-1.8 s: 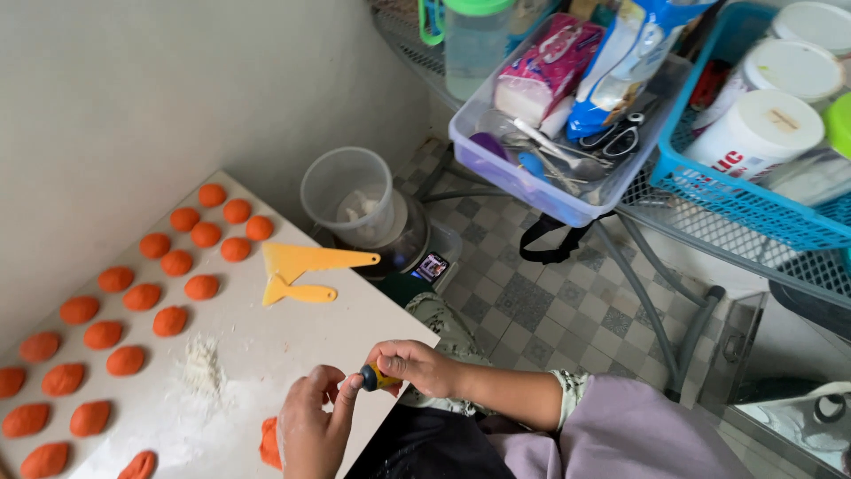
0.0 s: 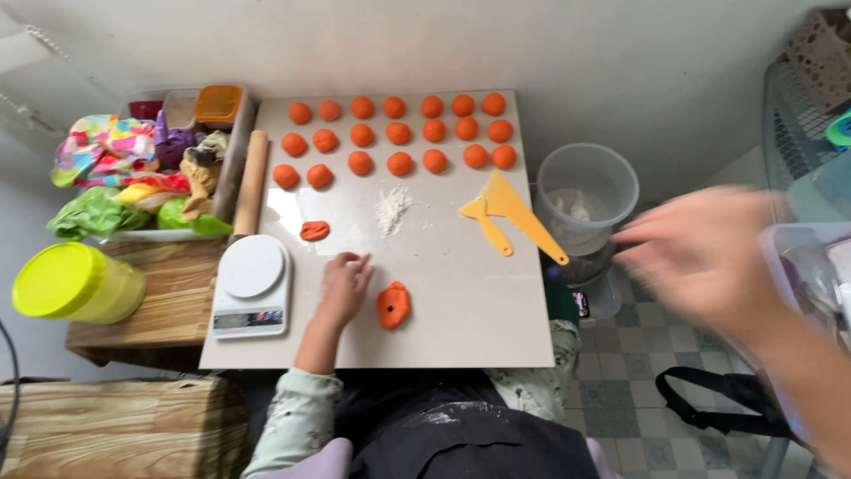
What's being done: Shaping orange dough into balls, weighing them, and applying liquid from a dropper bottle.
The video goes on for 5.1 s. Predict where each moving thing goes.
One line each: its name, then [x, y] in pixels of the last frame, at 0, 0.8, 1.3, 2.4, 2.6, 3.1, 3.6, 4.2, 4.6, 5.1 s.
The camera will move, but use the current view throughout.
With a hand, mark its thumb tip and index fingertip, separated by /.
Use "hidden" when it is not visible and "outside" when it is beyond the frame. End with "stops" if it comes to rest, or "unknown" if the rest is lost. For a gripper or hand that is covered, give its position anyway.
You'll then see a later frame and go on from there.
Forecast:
orange dough lump with dark dye spot: [394, 306] [356, 333] [359, 327] [354, 331] [361, 329] [354, 329] [363, 326] [359, 327] [360, 331] [362, 335]
left hand: [370, 267]/[368, 256] [359, 331]/[355, 310] [371, 332]/[355, 311] [359, 326]/[364, 323] [371, 330]/[366, 322] [342, 326]/[348, 312] [369, 331]/[360, 310] [374, 335]/[365, 310] [353, 323]/[362, 324] [387, 338]/[372, 322]

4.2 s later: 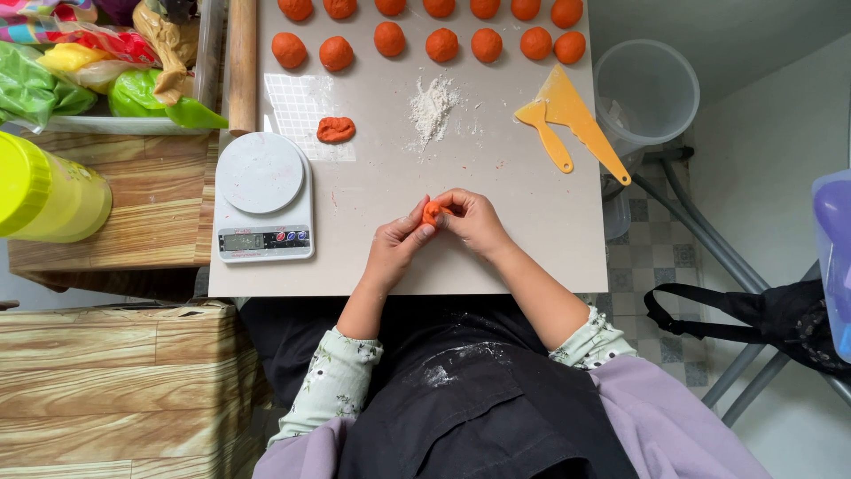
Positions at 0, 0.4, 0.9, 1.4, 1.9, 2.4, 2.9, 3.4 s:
orange dough lump with dark dye spot: [432, 213] [429, 218] [432, 223] [437, 220] [434, 218] [430, 223] [434, 229] [450, 254]
left hand: [431, 226]/[426, 198] [409, 208]/[417, 212] [447, 232]/[431, 212] [420, 236]/[427, 203] [426, 235]/[403, 193] [420, 206]/[421, 224] [397, 219]/[414, 216] [448, 246]/[449, 241]
right hand: [428, 216]/[430, 204] [446, 199]/[430, 210] [447, 206]/[441, 214] [445, 213]/[441, 212] [465, 190]/[442, 218] [437, 207]/[447, 201] [464, 213]/[455, 243] [446, 248]/[454, 254]

